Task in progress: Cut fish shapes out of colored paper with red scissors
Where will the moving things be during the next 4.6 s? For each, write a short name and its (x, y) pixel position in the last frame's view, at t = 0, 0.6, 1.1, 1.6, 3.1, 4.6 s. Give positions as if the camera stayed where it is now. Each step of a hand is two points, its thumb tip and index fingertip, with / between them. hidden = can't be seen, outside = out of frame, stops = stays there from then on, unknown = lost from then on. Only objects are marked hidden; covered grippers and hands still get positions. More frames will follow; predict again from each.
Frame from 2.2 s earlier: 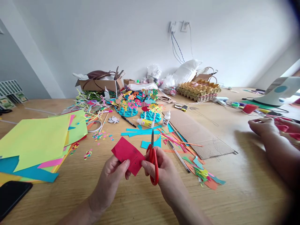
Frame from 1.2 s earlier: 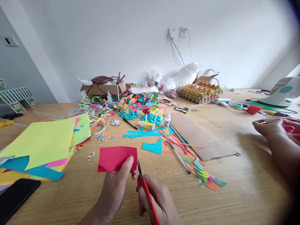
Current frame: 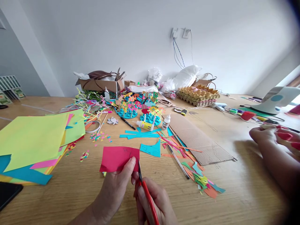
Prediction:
red paper piece: (120, 158) (118, 159) (120, 159) (123, 159) (123, 161) (125, 163)
red scissors: (146, 191) (145, 192) (146, 194) (148, 194) (146, 195) (147, 198)
left hand: (134, 159)/(134, 174) (133, 160)/(134, 177) (135, 161)/(136, 176) (135, 162)/(136, 176) (133, 164)/(132, 179) (134, 168)/(130, 184)
right hand: (139, 184)/(135, 200) (138, 185)/(134, 203) (140, 186)/(136, 205) (141, 187)/(136, 205) (140, 188)/(136, 208) (140, 191)/(142, 214)

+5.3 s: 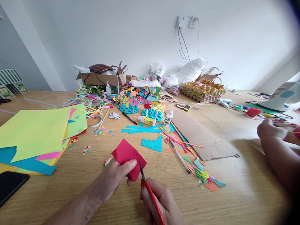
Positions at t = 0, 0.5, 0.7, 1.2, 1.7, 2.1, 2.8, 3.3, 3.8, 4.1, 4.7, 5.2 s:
red paper piece: (129, 156) (129, 157) (129, 158) (130, 158) (130, 158) (131, 159) (132, 163) (134, 167) (134, 166) (134, 167) (134, 168) (133, 171)
left hand: (136, 161)/(133, 174) (137, 162)/(132, 176) (137, 161)/(133, 175) (137, 163)/(132, 176) (138, 161)/(132, 169) (139, 163)/(133, 172) (136, 158)/(132, 167) (139, 162)/(135, 171) (139, 162)/(135, 174) (140, 163)/(135, 175) (140, 164)/(135, 176) (140, 165)/(137, 179)
right hand: (143, 184)/(142, 205) (141, 185)/(145, 207) (142, 186)/(145, 208) (142, 186)/(144, 207) (138, 188)/(147, 208) (142, 187)/(146, 209) (142, 186)/(145, 209) (143, 185)/(135, 202) (143, 184)/(136, 203) (144, 185)/(133, 199) (143, 186)/(132, 200) (144, 188)/(133, 205)

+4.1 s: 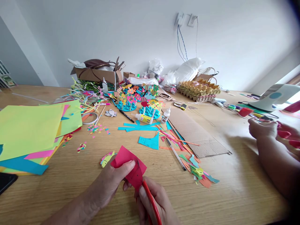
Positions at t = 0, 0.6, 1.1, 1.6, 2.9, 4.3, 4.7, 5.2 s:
red paper piece: (130, 166) (131, 166) (130, 170) (130, 172) (128, 173) (133, 170) (143, 160) (137, 158)
red scissors: (147, 191) (148, 191) (148, 192) (148, 194) (148, 196) (183, 192) (168, 155) (163, 160)
left hand: (137, 162)/(132, 173) (137, 162)/(131, 174) (136, 163)/(133, 177) (136, 163)/(133, 175) (135, 166)/(132, 175) (144, 171)/(140, 169) (142, 167)/(145, 165) (140, 165)/(138, 174)
right hand: (140, 183)/(129, 198) (140, 185)/(128, 198) (141, 187)/(129, 203) (140, 188)/(137, 207) (139, 190)/(141, 211) (165, 197)/(170, 192) (153, 159)/(159, 156) (152, 157)/(155, 158)

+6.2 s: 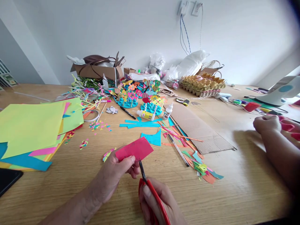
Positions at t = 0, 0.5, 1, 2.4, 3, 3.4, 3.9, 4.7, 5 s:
red paper piece: (135, 151) (135, 151) (136, 151) (142, 157) (142, 160) (143, 161) (142, 162) (142, 162) (148, 155)
red scissors: (150, 191) (149, 189) (149, 190) (157, 194) (158, 197) (159, 198) (159, 198) (159, 201) (164, 197)
left hand: (138, 157)/(141, 162) (139, 157)/(142, 160) (139, 157)/(140, 162) (140, 161)/(143, 168) (142, 163)/(144, 171) (142, 163)/(144, 170) (141, 163)/(145, 170) (140, 158)/(137, 163) (147, 158)/(148, 155)
right hand: (143, 183)/(142, 204) (142, 181)/(143, 202) (143, 182)/(141, 200) (148, 191)/(158, 210) (148, 194)/(159, 212) (148, 197)/(162, 211) (148, 199)/(162, 212) (146, 198)/(163, 211) (153, 190)/(166, 207)

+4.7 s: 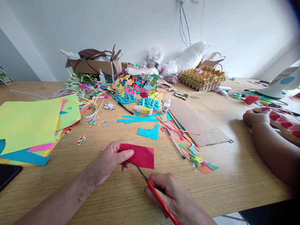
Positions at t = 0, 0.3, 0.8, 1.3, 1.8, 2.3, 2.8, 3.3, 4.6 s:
red paper piece: (138, 155) (143, 148) (152, 149) (152, 156) (149, 155) (149, 156) (146, 157) (146, 158) (145, 159)
red scissors: (154, 191) (159, 187) (170, 188) (169, 185) (167, 184) (167, 185) (165, 185) (164, 185) (162, 184)
left hand: (135, 151)/(133, 156) (142, 151)/(144, 148) (154, 157)/(155, 151) (163, 159)/(162, 155) (156, 153)/(156, 157) (156, 154)/(156, 160) (154, 154)/(154, 158) (153, 155)/(154, 158) (151, 155)/(151, 159)
right hand: (141, 188)/(158, 200) (147, 181)/(161, 196) (164, 179)/(166, 201) (164, 177)/(157, 193) (161, 176)/(157, 195) (162, 177)/(159, 197) (160, 178)/(158, 198) (158, 178)/(157, 197) (158, 180)/(157, 199)

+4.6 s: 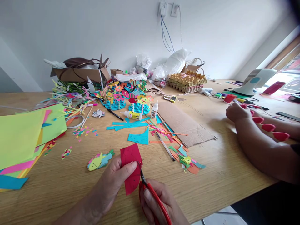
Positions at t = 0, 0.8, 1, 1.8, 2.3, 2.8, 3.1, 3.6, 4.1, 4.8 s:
red paper piece: (132, 167) (132, 171) (132, 171) (133, 173) (132, 174) (132, 173) (133, 174) stops
left hand: (138, 162)/(139, 166) (137, 163)/(136, 171) stops
right hand: (144, 188)/(146, 209) (143, 188)/(146, 206) (143, 189)/(145, 207) (143, 191)/(146, 207) (143, 190)/(147, 209) (143, 192)/(145, 209) (142, 191)/(145, 208) (144, 192)/(148, 209) (141, 192)/(152, 208) (141, 192)/(152, 207)

